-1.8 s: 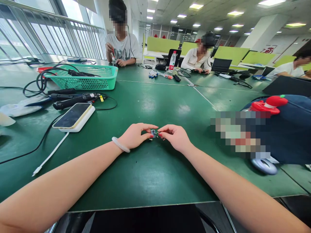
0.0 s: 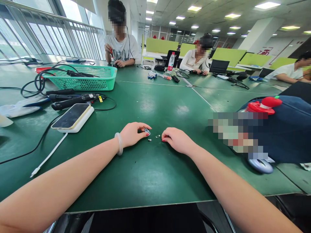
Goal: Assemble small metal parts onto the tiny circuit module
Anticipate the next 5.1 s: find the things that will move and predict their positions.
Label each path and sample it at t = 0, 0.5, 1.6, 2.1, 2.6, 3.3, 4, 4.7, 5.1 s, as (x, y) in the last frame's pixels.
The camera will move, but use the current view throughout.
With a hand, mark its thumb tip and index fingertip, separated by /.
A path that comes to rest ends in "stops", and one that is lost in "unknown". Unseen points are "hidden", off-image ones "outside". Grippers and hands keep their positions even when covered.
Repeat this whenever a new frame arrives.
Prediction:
left hand: (149, 133)/(151, 130) (151, 139)/(149, 133) (149, 134)/(146, 130) (149, 135)/(147, 130) (149, 135)/(146, 131) (149, 137)/(147, 131) (152, 142)/(150, 136) (150, 138)/(149, 133) (148, 134)/(147, 131)
right hand: (164, 138)/(164, 142) (161, 133)/(159, 137) (152, 140)/(152, 142) (152, 141)/(152, 142) (153, 139)/(153, 141) (154, 137)/(155, 140) (154, 134)/(153, 136) (152, 139)/(149, 138) (148, 148)/(147, 148)

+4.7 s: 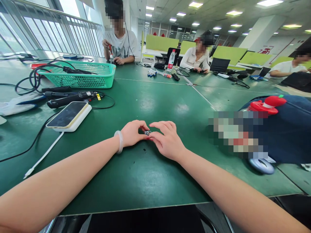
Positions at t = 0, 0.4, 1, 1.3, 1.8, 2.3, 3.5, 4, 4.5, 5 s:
right hand: (151, 138)/(148, 137) (146, 147)/(146, 148) (154, 133)/(152, 134) (154, 133)/(152, 133) (155, 133)/(154, 133) (155, 134)/(155, 133) (160, 135)/(157, 139) (161, 135)/(157, 137) (160, 132)/(159, 136) (154, 134)/(153, 136)

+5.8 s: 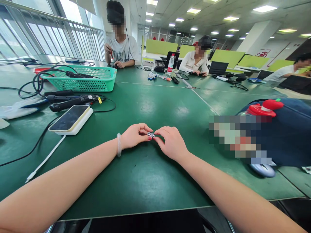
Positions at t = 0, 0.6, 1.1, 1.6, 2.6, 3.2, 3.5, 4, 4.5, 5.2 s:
left hand: (153, 139)/(152, 134) (132, 125)/(135, 122) (102, 122)/(105, 120) unknown
right hand: (154, 136)/(155, 136) (157, 133)/(156, 133) (163, 131)/(161, 132) (163, 132)/(161, 131) (164, 132)/(161, 131) (163, 133)/(160, 131) (162, 134)/(159, 132) (161, 135)/(158, 134) (147, 152)/(144, 131) (154, 142)/(146, 142)

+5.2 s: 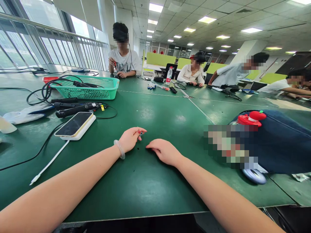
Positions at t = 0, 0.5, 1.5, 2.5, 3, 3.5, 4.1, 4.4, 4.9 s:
tiny circuit module: (141, 134) (144, 135) (150, 142) (150, 141) (151, 142) (151, 143) (144, 136) (146, 139) (149, 142)
left hand: (140, 131)/(145, 132) (144, 137)/(148, 135) (151, 146)/(154, 139) (152, 147)/(155, 138) (152, 148)/(156, 138) (152, 147)/(157, 137) (147, 139)/(151, 136) (147, 137)/(151, 137) (149, 143)/(155, 140)
right hand: (152, 148)/(145, 148) (155, 143)/(153, 141) (155, 142)/(155, 133) (155, 142)/(153, 133) (154, 142)/(153, 132) (154, 142)/(152, 133) (156, 141)/(153, 136) (155, 143)/(155, 145) (158, 140)/(157, 143)

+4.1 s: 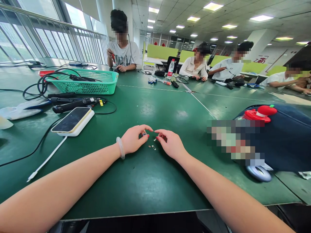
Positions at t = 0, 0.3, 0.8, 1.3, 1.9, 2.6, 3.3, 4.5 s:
tiny circuit module: (144, 133) (146, 135) (150, 139) (151, 140) (150, 140) (148, 136) (145, 136) (150, 141)
left hand: (148, 135)/(152, 132) (147, 133)/(151, 133) (150, 140)/(156, 136) (153, 145)/(153, 139) (152, 145)/(152, 139) (149, 139)/(150, 134) (148, 138)/(148, 136) (152, 145)/(152, 141)
right hand: (157, 137)/(154, 132) (156, 140)/(155, 141) (159, 136)/(158, 139) (154, 139)/(152, 141) (154, 139)/(151, 140) (154, 141)/(151, 143) (151, 145)/(152, 147) (156, 139)/(153, 142)

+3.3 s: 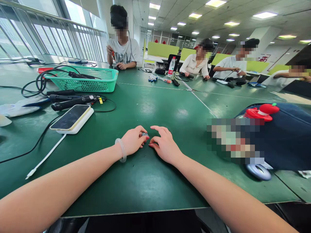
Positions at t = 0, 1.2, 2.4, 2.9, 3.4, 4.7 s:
tiny circuit module: (144, 135) (150, 139) (148, 135) (151, 136) stops
small slotted metal bracket: (154, 146) (154, 146) (154, 146) (154, 146) (155, 147) (156, 136)
left hand: (148, 136)/(147, 134) (152, 144)/(152, 140) (150, 140)/(149, 134) (153, 141)/(153, 135) (152, 140)/(152, 136) (152, 142)/(153, 138)
right hand: (151, 144)/(151, 146) (155, 138)/(152, 141) (153, 138)/(154, 139) (154, 137)/(156, 139) (156, 144)/(158, 146) (159, 135)/(157, 138)

